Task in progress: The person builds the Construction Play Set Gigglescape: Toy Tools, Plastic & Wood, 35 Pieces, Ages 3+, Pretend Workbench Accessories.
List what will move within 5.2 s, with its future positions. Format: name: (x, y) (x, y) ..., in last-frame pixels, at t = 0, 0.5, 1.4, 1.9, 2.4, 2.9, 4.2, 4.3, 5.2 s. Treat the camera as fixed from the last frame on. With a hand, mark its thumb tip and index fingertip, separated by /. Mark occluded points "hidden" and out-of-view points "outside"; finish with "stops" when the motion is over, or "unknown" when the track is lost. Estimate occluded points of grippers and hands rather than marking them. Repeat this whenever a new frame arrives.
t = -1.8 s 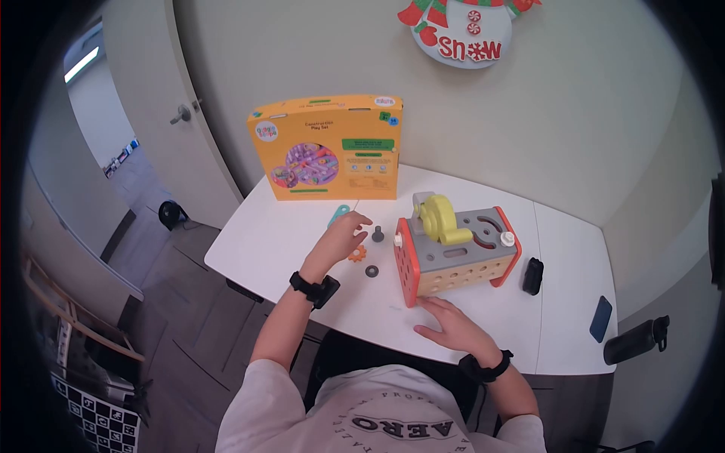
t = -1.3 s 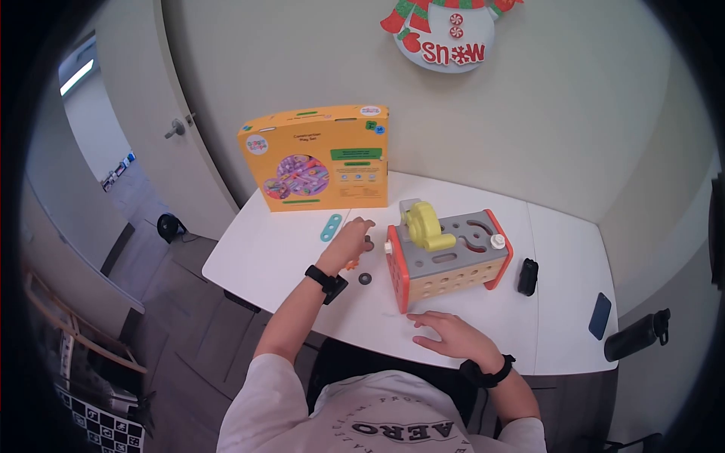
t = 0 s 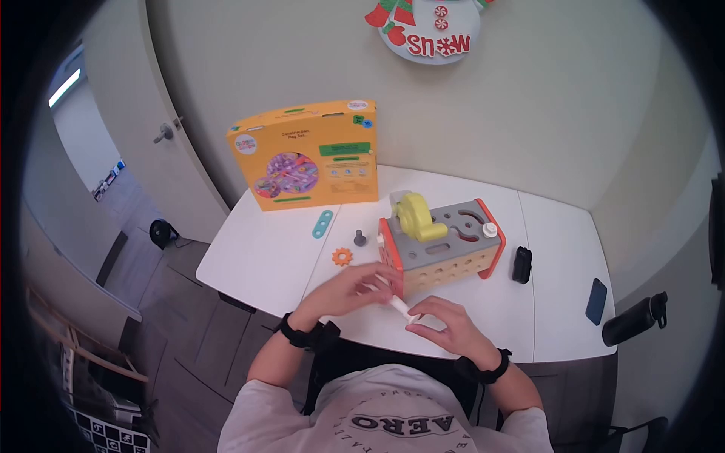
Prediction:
white toy bolt: (403, 309) (404, 306) (396, 311) (412, 308) (429, 287) (445, 283) (440, 277) (438, 278) (452, 274)
orange toy gear: (342, 257) (345, 255) (388, 286) (414, 302) (433, 294) (447, 288) (437, 272) (434, 272) (447, 270)
left hand: (388, 296)/(398, 280) (342, 265)/(344, 255) (386, 289)/(391, 275) (405, 309)/(417, 294) (405, 303)/(414, 283) (405, 293)/(409, 265) (403, 283)/(403, 266) (398, 278)/(393, 256) (359, 245)/(358, 238)
right hand: (410, 330)/(410, 312) (410, 330)/(412, 313) (406, 333)/(408, 316) (412, 318)/(419, 298) (429, 305)/(433, 287) (443, 299)/(445, 280) (436, 289)/(453, 268) (441, 287)/(456, 268) (446, 296)/(451, 284)

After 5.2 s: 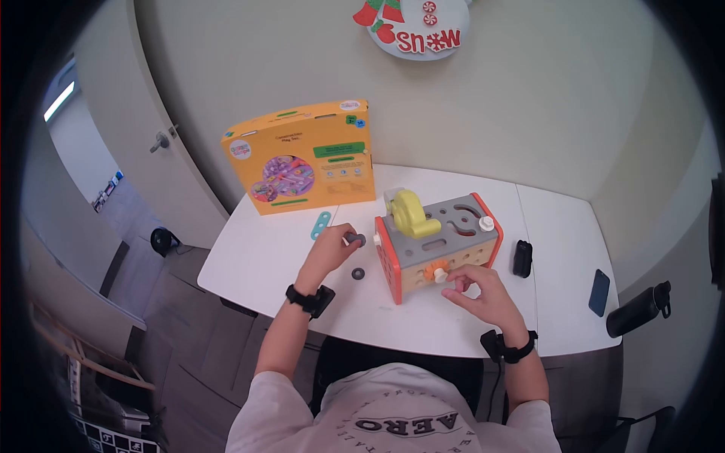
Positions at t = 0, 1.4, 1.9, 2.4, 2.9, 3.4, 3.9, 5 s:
gray toy bolt: (356, 239) (478, 262) (471, 258) stops
gray toy nut: (358, 273) (358, 273) (360, 278) (402, 324) (426, 306) (457, 292) (450, 292) hidden
toy workbench with yellow saw: (438, 242) (438, 242) (438, 242) (438, 242) (438, 242) (438, 241) (431, 239) (420, 238)
left hand: (357, 245)/(356, 238) (362, 280)/(365, 255) (358, 284)/(362, 275) (400, 331)/(401, 319) (417, 314)/(425, 294) (405, 302)/(418, 269) (385, 279)/(398, 247) (372, 280)/(384, 227)
right hand: (445, 294)/(450, 281) (475, 270)/(481, 261) (470, 269)/(483, 270) (431, 327)/(438, 314) (425, 310)/(430, 300) (453, 300)/(454, 292) (448, 297)/(453, 290) (444, 248)/(443, 237)

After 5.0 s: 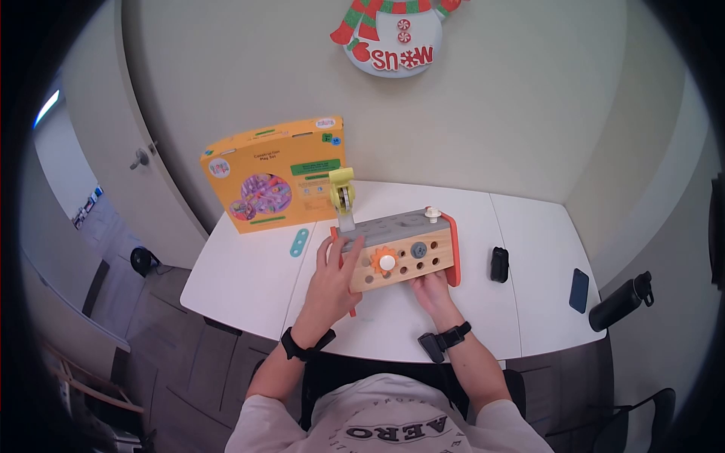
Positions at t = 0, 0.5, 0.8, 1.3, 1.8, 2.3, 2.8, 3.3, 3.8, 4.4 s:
left hand: (353, 292)/(362, 240) (385, 275)/(421, 251) stops
right hand: (421, 258)/(420, 248) (418, 252)/(415, 241) (420, 248)/(411, 237) (420, 243)/(410, 234) stops

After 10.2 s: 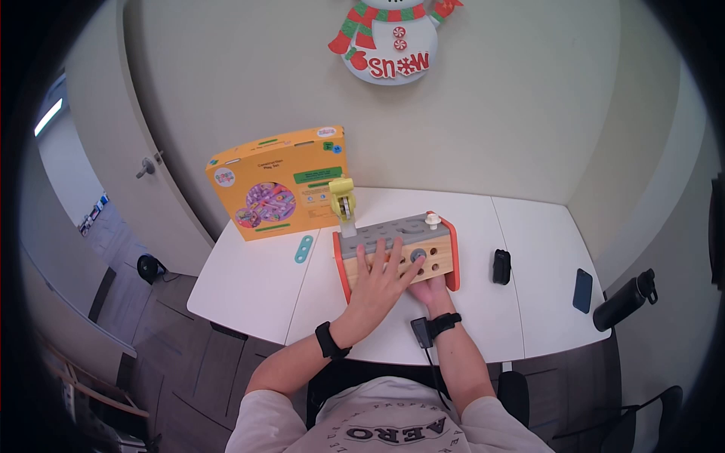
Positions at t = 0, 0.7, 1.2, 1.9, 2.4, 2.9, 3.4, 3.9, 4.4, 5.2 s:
gray toy bolt: (418, 256) (419, 256) (421, 256) (430, 264) (443, 250) stops
teal three-hole strip: (304, 249) (304, 249) (304, 249) (304, 249) (304, 249) (306, 244) (317, 247) (377, 263) (398, 261) (398, 258)
toy workbench with yellow saw: (398, 254) (397, 254) (397, 250) (405, 248) (399, 247) (404, 246) (410, 245) stops
left hand: (390, 280)/(423, 256) (391, 281)/(422, 257) (402, 284)/(425, 256) (415, 293)/(432, 267) (347, 275)/(344, 266) (307, 259)/(304, 247) (317, 257)/(314, 246) (368, 280)/(376, 263) (390, 273)/(398, 261) (382, 273)/(390, 265)
right hand: (429, 246)/(409, 238) (429, 246)/(407, 239) (403, 276)/(397, 269) (415, 287)/(410, 279) (410, 307)/(405, 299) (404, 289)/(398, 281) (430, 277)/(422, 272) (418, 288)/(418, 285) (418, 291)/(418, 292) (419, 294)/(419, 290)

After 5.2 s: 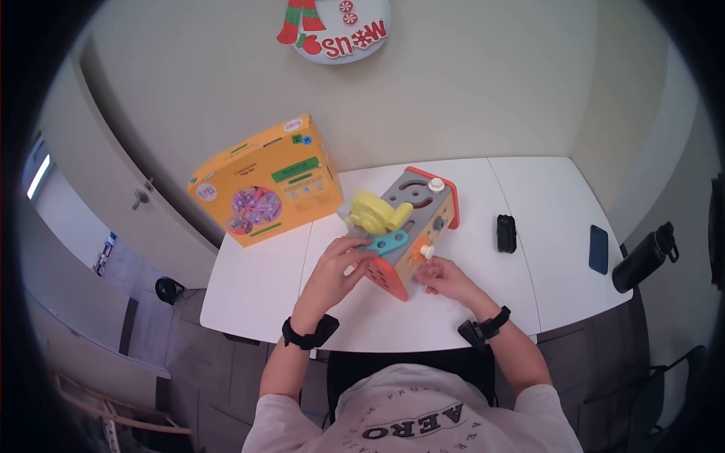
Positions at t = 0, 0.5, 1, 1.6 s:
left hand: (367, 263)/(374, 254) (367, 306)/(364, 300) (403, 351)/(397, 346) (404, 348)/(396, 346)
right hand: (417, 277)/(417, 272) (425, 298)/(436, 297) (398, 348)/(407, 338) (405, 344)/(407, 331)

